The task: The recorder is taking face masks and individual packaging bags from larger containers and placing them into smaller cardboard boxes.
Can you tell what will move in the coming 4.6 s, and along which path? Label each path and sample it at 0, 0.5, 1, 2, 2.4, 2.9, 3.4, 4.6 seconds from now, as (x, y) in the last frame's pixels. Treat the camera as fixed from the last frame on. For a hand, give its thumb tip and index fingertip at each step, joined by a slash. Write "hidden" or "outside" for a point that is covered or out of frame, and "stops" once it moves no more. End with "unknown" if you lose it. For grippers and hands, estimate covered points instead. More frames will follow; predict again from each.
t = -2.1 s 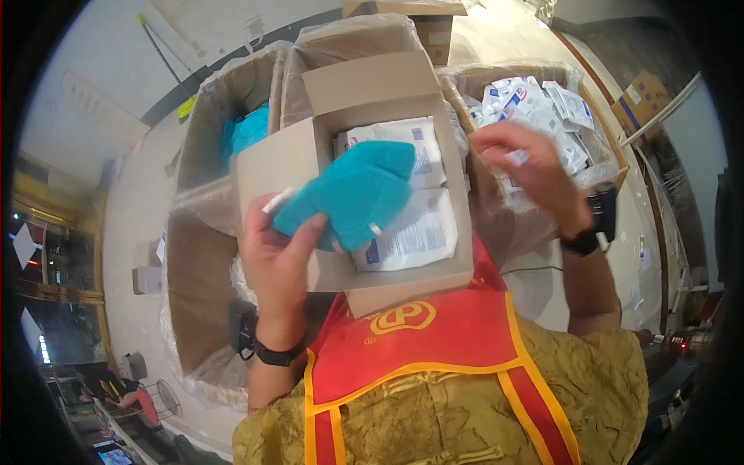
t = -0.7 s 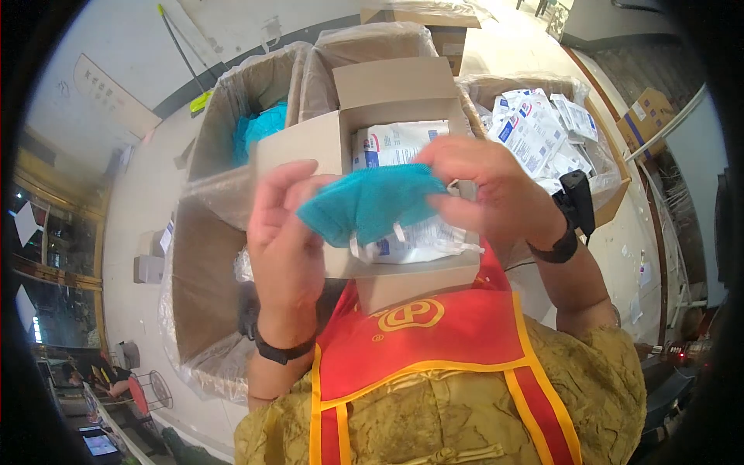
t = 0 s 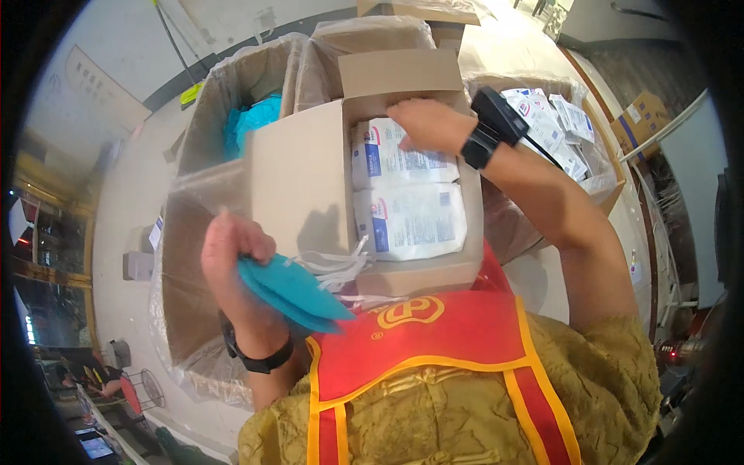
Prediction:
bunch of teal face masks: (293, 293) (313, 284) (361, 275) (357, 265) (347, 282) (362, 300) (315, 287) (332, 209)
white printed mask packet: (405, 153) (401, 154) (405, 194) (419, 199) (403, 242) (406, 257) (390, 225) (570, 132)
left hand: (221, 213)/(239, 239) (269, 211)/(273, 231) (369, 193)/(368, 186) (338, 183)/(346, 205) (345, 210)/(350, 210) (353, 205)/(358, 211) (312, 215)/(297, 178) (314, 210)/(295, 203)
right hand: (405, 140)/(395, 118) (404, 149)/(400, 124) (432, 184)/(424, 161) (406, 286)/(405, 276) (426, 242)/(421, 230) (403, 247)/(404, 238) (445, 236)/(448, 228) (602, 143)/(600, 140)

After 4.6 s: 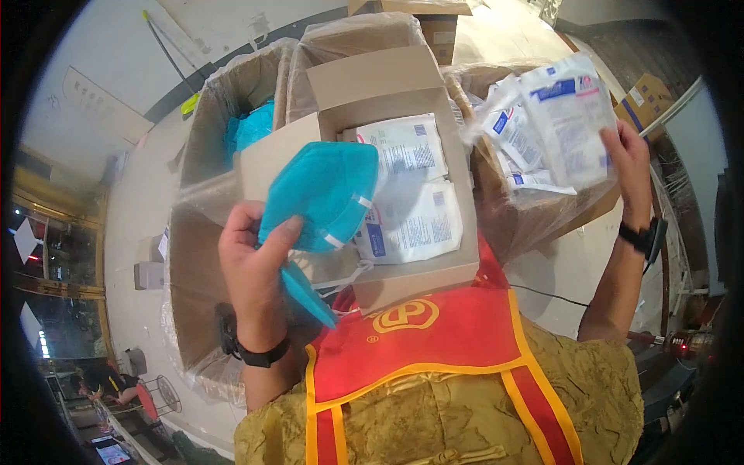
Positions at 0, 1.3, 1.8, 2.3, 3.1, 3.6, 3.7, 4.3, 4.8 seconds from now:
bunch of teal face masks: (312, 221) (351, 243) (301, 254) (237, 312) (347, 290) (364, 283) (357, 290) (354, 288) (331, 270)
white printed mask packet: (566, 122) (538, 138) stops
white printed mask packet: (409, 221) (409, 221) (409, 221) (409, 221) (387, 238) (432, 218) (453, 208) (398, 259) (380, 239)
left hand: (294, 223)/(276, 216) (307, 230)/(302, 228) (233, 203)/(279, 187) (160, 266)/(178, 286) (347, 224)/(347, 224) (351, 222)/(353, 226) (343, 215)/(347, 221) (356, 235)/(355, 232) (309, 193)/(315, 200)
right hand: (602, 132)/(599, 129) (404, 198)/(391, 168) (338, 272)/(339, 255) (381, 194)/(379, 181) (404, 221)/(396, 209) (391, 246)/(394, 235) (391, 264)/(393, 256) (395, 231)/(383, 212) (407, 319)/(407, 308)

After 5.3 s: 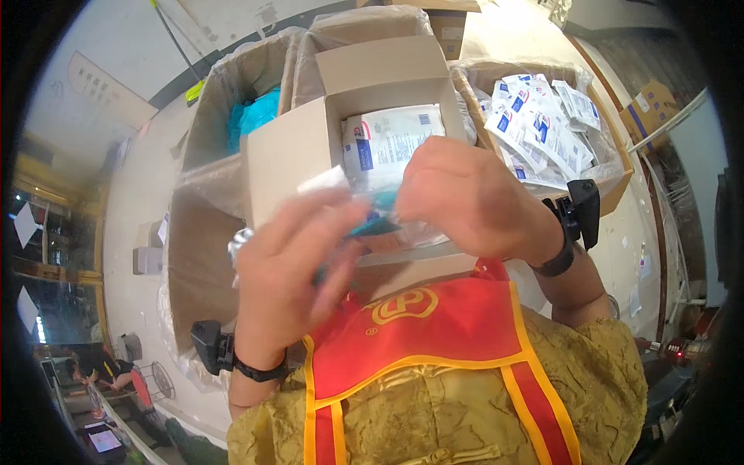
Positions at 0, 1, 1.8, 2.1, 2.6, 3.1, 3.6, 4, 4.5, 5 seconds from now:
bunch of teal face masks: (337, 258) (355, 286) (355, 267) (357, 268) (296, 196) (357, 193) (277, 189) (342, 228) (337, 194) (328, 217)
white printed mask packet: (378, 212) (423, 235) (442, 198) (457, 199) (561, 125) (518, 141) stops
left hand: (351, 243)/(357, 205) (358, 247)/(358, 229) (359, 235)/(361, 208) (362, 233)/(352, 213) (256, 184)/(247, 188) (344, 181)/(329, 173) (232, 162)/(231, 163) (321, 188)/(317, 170) (241, 152)/(277, 134) (279, 135)/(292, 160)
right hand: (421, 216)/(412, 208) (465, 215)/(457, 191) (486, 199)/(471, 173) (513, 200)/(503, 182) (603, 132)/(597, 120) (487, 148)/(488, 109) (456, 223)/(463, 212) (419, 180)/(418, 168) (390, 166)/(392, 147) (354, 240)/(319, 173)

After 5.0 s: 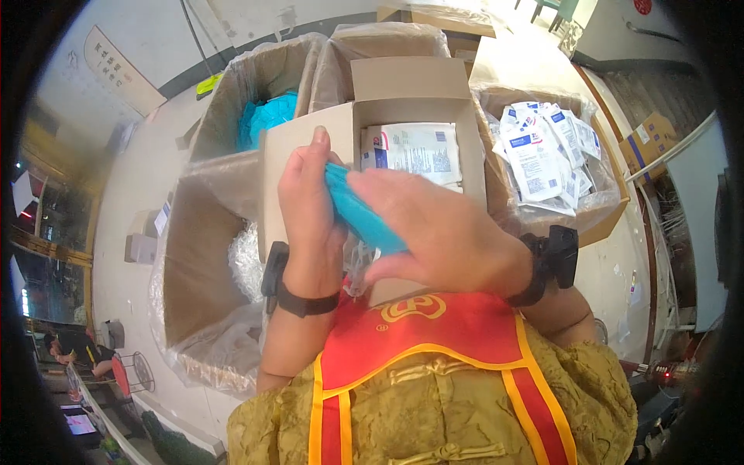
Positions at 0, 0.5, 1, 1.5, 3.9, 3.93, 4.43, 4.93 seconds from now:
bunch of teal face masks: (360, 215) (410, 283) (394, 143) (370, 119) (409, 294) (410, 294) (396, 321) (396, 324)
left hand: (317, 132)/(325, 158) (393, 266)/(383, 235) (389, 196)/(377, 131) (382, 170)/(372, 127) (355, 300)/(381, 273) (356, 299)/(382, 272) (346, 309)/(366, 276) (341, 307)/(372, 282)
right hand: (385, 239)/(366, 170) (439, 300)/(418, 247) (444, 156)/(414, 94) (449, 186)/(420, 87) (447, 267)/(439, 247) (443, 268)/(434, 249) (469, 300)/(477, 283) (489, 298)/(493, 286)

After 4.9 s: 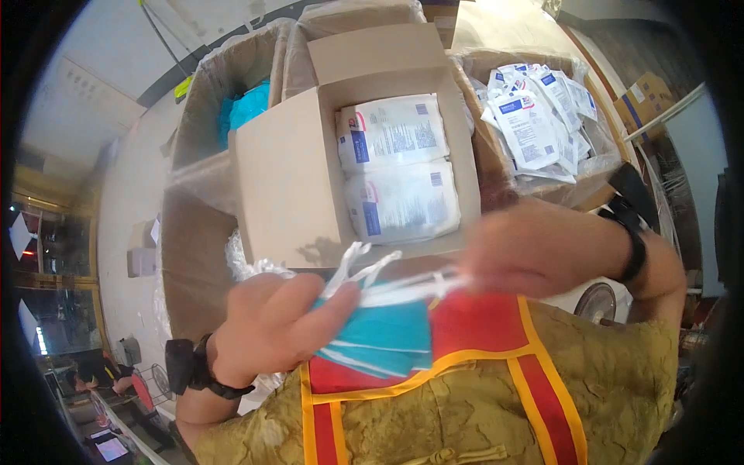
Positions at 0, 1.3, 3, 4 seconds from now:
bunch of teal face masks: (378, 335) (389, 307) (388, 307) (333, 300)
left hand: (323, 317)/(348, 291) (333, 295)/(365, 278) (336, 288)/(360, 259) (293, 292)/(305, 284)
right hand: (479, 301)/(484, 283) (422, 236)/(427, 232) (420, 275)/(414, 261) (477, 184)/(473, 203)

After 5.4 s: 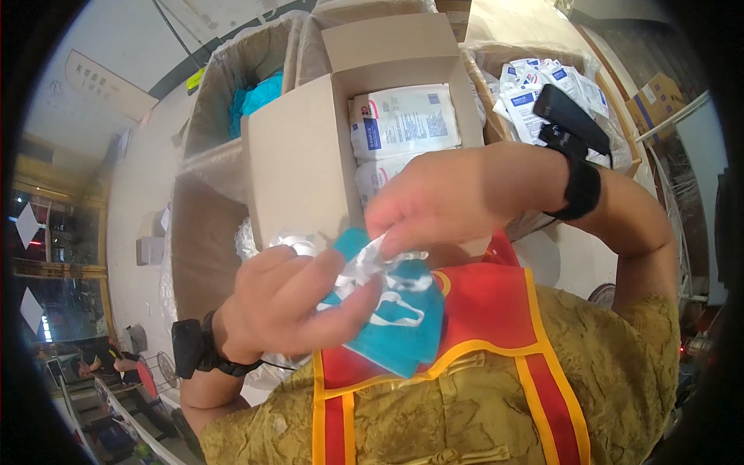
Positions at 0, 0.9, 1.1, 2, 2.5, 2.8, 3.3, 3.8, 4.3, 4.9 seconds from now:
bunch of teal face masks: (389, 312) (319, 279) (345, 291) (355, 281) (276, 235) (353, 267) (380, 285) (363, 268) (231, 215) (170, 209)
left hand: (345, 296)/(371, 292) (271, 273)/(274, 259) (301, 279)/(309, 265) (317, 277)/(320, 252) (253, 254)/(242, 244) (317, 265)/(337, 247) (344, 272)/(369, 264) (323, 274)/(352, 252) (204, 234)/(205, 212) (175, 219)/(192, 165)
right hand: (385, 262)/(401, 255) (536, 174)/(534, 196) (408, 180)/(401, 186) (442, 276)/(454, 267) (585, 244)/(596, 249) (527, 145)/(523, 175) (372, 241)/(354, 238) (425, 228)/(425, 219) (563, 247)/(565, 241) (403, 154)/(399, 189)

